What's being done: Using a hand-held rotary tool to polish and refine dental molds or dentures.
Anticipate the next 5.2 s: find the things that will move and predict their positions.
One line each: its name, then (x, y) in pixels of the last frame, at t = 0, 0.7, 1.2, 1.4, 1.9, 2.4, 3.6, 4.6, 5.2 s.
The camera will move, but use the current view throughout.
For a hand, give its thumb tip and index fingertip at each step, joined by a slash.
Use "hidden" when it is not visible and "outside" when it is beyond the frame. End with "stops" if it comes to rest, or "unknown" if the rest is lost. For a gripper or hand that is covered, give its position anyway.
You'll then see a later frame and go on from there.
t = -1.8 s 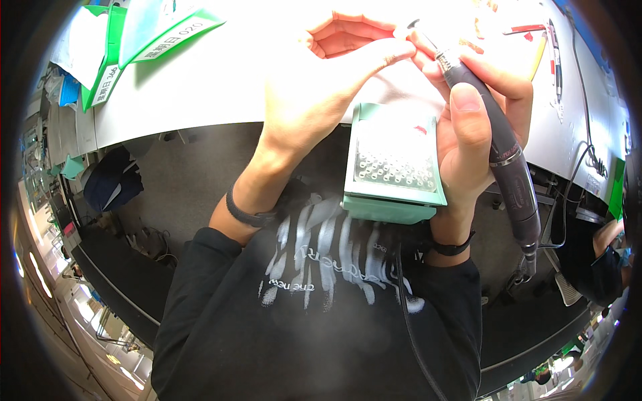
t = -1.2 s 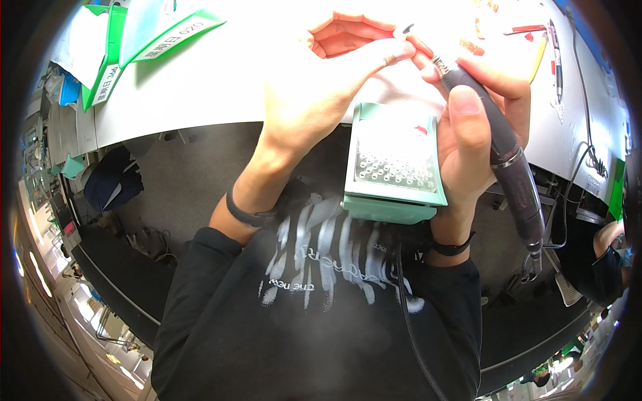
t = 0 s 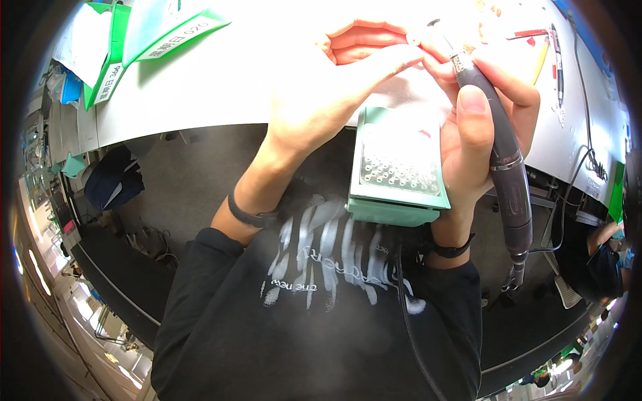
dark gray rotary handpiece: (505, 152) (507, 154) (506, 155) (506, 155) (510, 152) (513, 151) (517, 152) (510, 152) (520, 151)
left hand: (409, 63)/(399, 31) (405, 51)/(407, 32) (397, 53)/(395, 26) (397, 58)/(397, 30) (400, 58)/(398, 28) (397, 60)/(397, 30) (396, 61)/(393, 31) (401, 64)/(399, 35) (404, 62)/(401, 31)
right hand: (467, 90)/(483, 60) (474, 98)/(489, 63) (467, 101)/(485, 64) (470, 98)/(486, 66) (473, 92)/(481, 65) (478, 92)/(481, 64) (484, 92)/(481, 61) (469, 99)/(467, 67) (490, 96)/(486, 65)

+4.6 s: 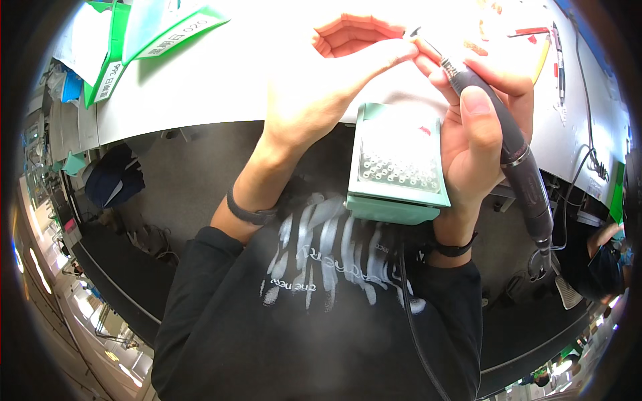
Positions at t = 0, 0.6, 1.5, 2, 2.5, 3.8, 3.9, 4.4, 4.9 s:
dark gray rotary handpiece: (512, 149) (522, 148) (501, 150) (503, 145) (499, 147) (498, 147) (496, 149) (497, 151) (504, 147)
right hand: (470, 95)/(468, 63) (491, 92)/(487, 61) (455, 90)/(473, 60) (453, 89)/(473, 58) (447, 89)/(468, 57) (448, 89)/(471, 56) (437, 94)/(462, 61) (439, 97)/(462, 61) (456, 89)/(482, 56)

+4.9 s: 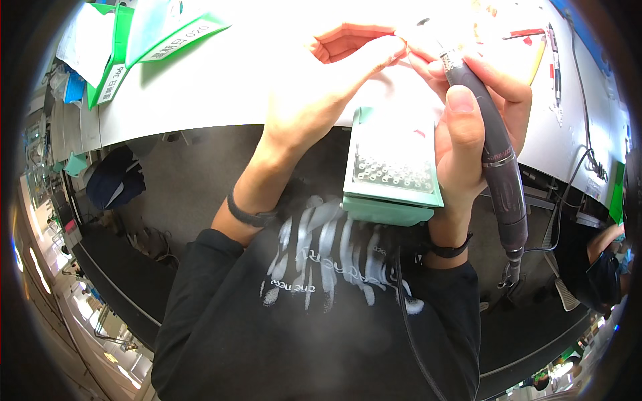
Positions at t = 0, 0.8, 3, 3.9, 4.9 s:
dark gray rotary handpiece: (498, 149) (514, 153) (487, 134) (593, 148) (594, 134)
plaster dental model: (397, 87) (397, 87) (395, 69) (394, 45) (383, 64)
red articulating paper: hidden hidden hidden (472, 51) (479, 33)
left hand: (396, 56)/(395, 31) (372, 44)/(375, 19) (381, 92)/(383, 30) (376, 68)/(385, 37) (405, 47)/(400, 33)
right hand: (450, 93)/(476, 60) (486, 93)/(495, 62) (410, 96)/(467, 37) (595, 136)/(586, 142) (487, 47)/(485, 40)

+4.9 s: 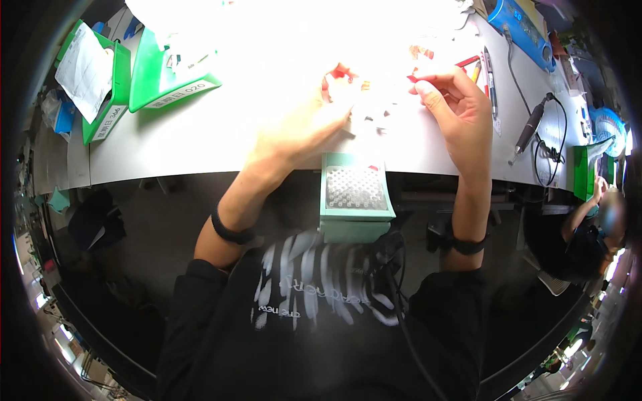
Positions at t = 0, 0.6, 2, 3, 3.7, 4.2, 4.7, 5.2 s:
plaster dental model: (342, 115) (359, 124) (365, 120) (365, 119) (364, 117) (365, 122) (367, 120) (356, 118)
red articulating paper: (412, 79) (365, 62) (371, 87) (374, 89) (369, 90) (364, 91) (368, 88) (456, 93)
left hand: (357, 100)/(354, 88) (349, 100)/(364, 68) (351, 94)/(350, 88) (355, 98)/(347, 89) (342, 104)/(340, 94) (357, 113)/(349, 88) (360, 110)/(354, 85) (339, 104)/(345, 85)
right hand: (421, 88)/(419, 82) (400, 92)/(382, 74) (384, 96)/(387, 93) (384, 94)/(386, 92) (382, 95)/(385, 94) (377, 96)/(382, 93) (380, 92)/(383, 91) (439, 95)/(445, 86)

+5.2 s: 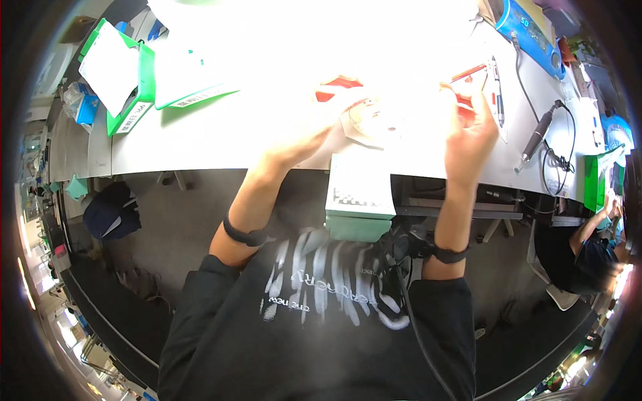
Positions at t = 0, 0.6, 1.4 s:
dark gray rotary handpiece: (537, 136) (537, 134) (440, 157)
small white dental crown: hidden (365, 105) (375, 139)
plaster dental model: (367, 122) (370, 135) hidden
red articulating paper: (462, 101) (438, 94) (438, 94)
left hand: (351, 109)/(358, 92) (355, 113)/(364, 104) (367, 142)/(379, 136)
right hand: (447, 103)/(453, 94) (535, 130)/(540, 131) (473, 163)/(437, 126)

